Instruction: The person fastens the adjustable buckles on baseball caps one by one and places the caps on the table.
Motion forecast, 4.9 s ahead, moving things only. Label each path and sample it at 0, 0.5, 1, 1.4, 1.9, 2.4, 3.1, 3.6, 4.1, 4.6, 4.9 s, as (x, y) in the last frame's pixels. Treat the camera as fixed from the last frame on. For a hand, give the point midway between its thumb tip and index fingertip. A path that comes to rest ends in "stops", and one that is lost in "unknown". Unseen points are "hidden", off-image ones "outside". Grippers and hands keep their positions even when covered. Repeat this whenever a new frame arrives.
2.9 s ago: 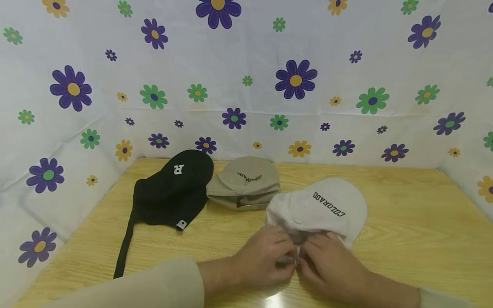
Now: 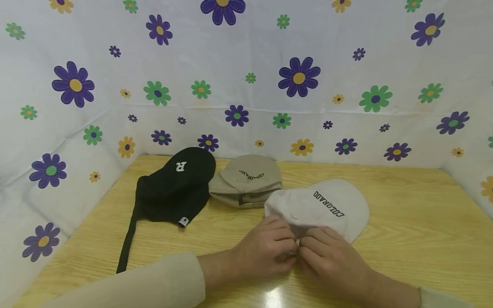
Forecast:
right hand: (288, 247) (290, 247) (298, 243) (301, 247) (294, 248) (291, 245) (298, 249) (305, 248) (308, 246) (293, 245) (289, 244)

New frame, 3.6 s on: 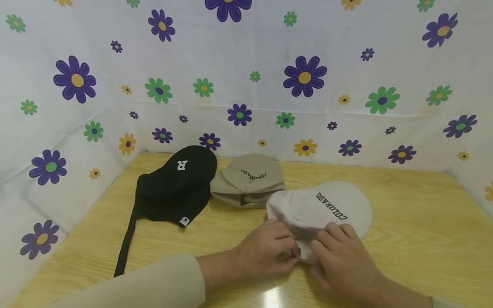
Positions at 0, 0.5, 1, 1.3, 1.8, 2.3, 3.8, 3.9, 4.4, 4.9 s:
right hand: (309, 252) (311, 250) (296, 249) (292, 248) (294, 248) (294, 248) (300, 250) (300, 250) (302, 251) (304, 251)

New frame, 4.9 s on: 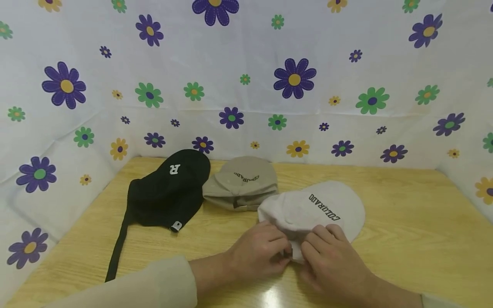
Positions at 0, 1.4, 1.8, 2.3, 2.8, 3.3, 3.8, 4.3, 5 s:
right hand: (296, 253) (289, 250) (292, 251) (293, 252) (297, 254) (296, 251) (283, 245) (285, 247) (288, 246)

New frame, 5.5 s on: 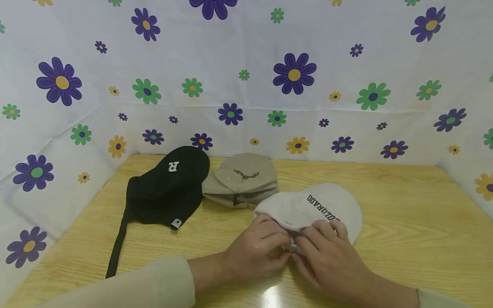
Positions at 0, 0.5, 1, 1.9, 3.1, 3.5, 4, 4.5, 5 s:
white Colorado baseball cap: (310, 213) (314, 212) (314, 211) (327, 215) (392, 206) (421, 205) (437, 203) stops
beige Colorado baseball cap: (241, 181) (241, 181) (241, 181) (241, 181) (241, 181) (245, 181) (248, 182) (256, 184) (267, 185)
left hand: (279, 242) (276, 246) (278, 240) (257, 228) (215, 198) (217, 189) (226, 195) (232, 202) (242, 205)
right hand: (285, 243) (280, 233) (279, 237) (294, 237) (358, 224) (387, 222) (405, 222) (391, 210) (372, 207)

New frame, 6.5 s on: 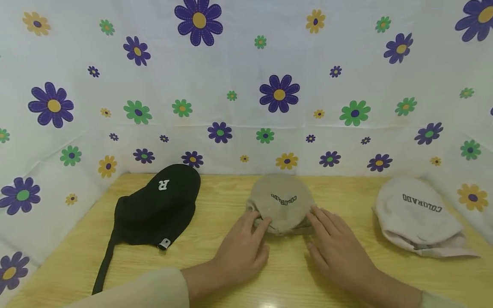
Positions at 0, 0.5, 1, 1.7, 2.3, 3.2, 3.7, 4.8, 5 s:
beige Colorado baseball cap: (282, 204) (304, 209) (307, 209) (334, 205) (352, 205) (355, 204) stops
black baseball cap with R logo: (157, 206) (157, 206) (157, 206) (157, 206) (157, 206) (159, 207) (159, 207) (179, 209) (185, 207)
left hand: (259, 225) (275, 232) (264, 236) (212, 229) (172, 221) (123, 211) (127, 218) (153, 224) (163, 225)
right hand: (298, 222) (289, 226) (289, 226) (314, 219) (331, 217) (336, 214) (328, 217) (305, 229) (306, 231)

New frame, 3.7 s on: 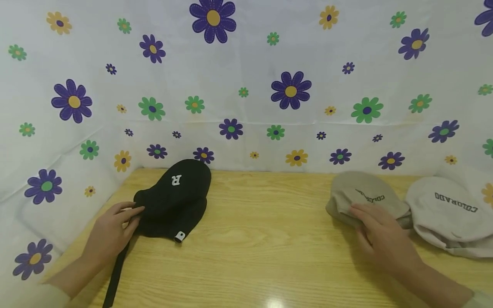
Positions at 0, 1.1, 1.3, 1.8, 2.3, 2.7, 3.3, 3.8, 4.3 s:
black baseball cap with R logo: (172, 201) (191, 203) (196, 202) (218, 205) (240, 206) (257, 208) (271, 210) stops
left hand: (141, 211) (166, 217) (176, 218) (196, 220) (218, 223) (233, 224) (248, 226) (260, 237) (255, 268)
right hand: (339, 214) (316, 225) (317, 227) (312, 229) (304, 237) (296, 242) (290, 241) stops

